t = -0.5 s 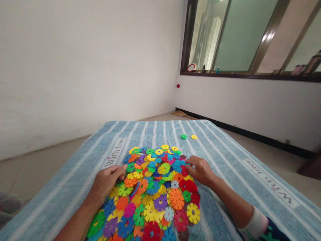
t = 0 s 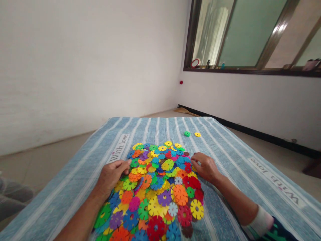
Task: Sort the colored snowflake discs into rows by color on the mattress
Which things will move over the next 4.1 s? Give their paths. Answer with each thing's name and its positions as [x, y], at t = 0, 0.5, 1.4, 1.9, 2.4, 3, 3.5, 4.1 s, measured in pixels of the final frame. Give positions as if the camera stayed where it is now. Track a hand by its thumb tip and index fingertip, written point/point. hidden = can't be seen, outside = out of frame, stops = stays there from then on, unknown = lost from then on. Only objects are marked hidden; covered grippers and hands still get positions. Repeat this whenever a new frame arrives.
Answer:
yellow snowflake disc: [205, 173] [205, 173] [205, 173] [205, 173] [205, 172] [204, 172] [204, 168] [194, 150]
right hand: [192, 160]/[191, 163] [185, 169]/[183, 171] [180, 171]/[179, 176] [182, 170]/[182, 176] [190, 162]/[187, 164] [206, 179]/[199, 168] [208, 172]/[203, 170] [195, 154]/[197, 153]

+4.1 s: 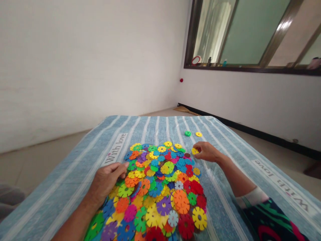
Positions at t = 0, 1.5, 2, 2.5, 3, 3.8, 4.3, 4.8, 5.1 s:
yellow snowflake disc: [196, 151] [202, 131] [198, 133] [198, 133] [198, 133] stops
right hand: [197, 155]/[198, 154] [201, 133]/[202, 132] [198, 134]/[199, 133] [197, 135]/[198, 133] [197, 133]/[198, 131] [183, 152]/[181, 151] [175, 165]/[173, 167] [178, 183]/[176, 187] [166, 203]/[163, 202]

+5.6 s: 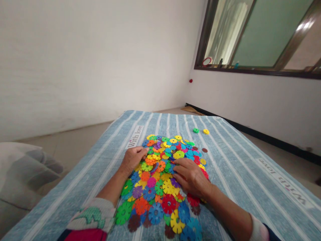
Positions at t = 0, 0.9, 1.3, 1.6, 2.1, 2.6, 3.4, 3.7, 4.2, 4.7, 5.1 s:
right hand: [174, 174]/[174, 177] [176, 177]/[174, 172] [174, 181]/[171, 172] [177, 176]/[176, 175] [179, 175]/[179, 175] [185, 168]/[184, 170] [177, 184]/[173, 174] [182, 173]/[184, 175] [188, 169]/[184, 165] [193, 164]/[189, 163] [189, 168]/[185, 165]

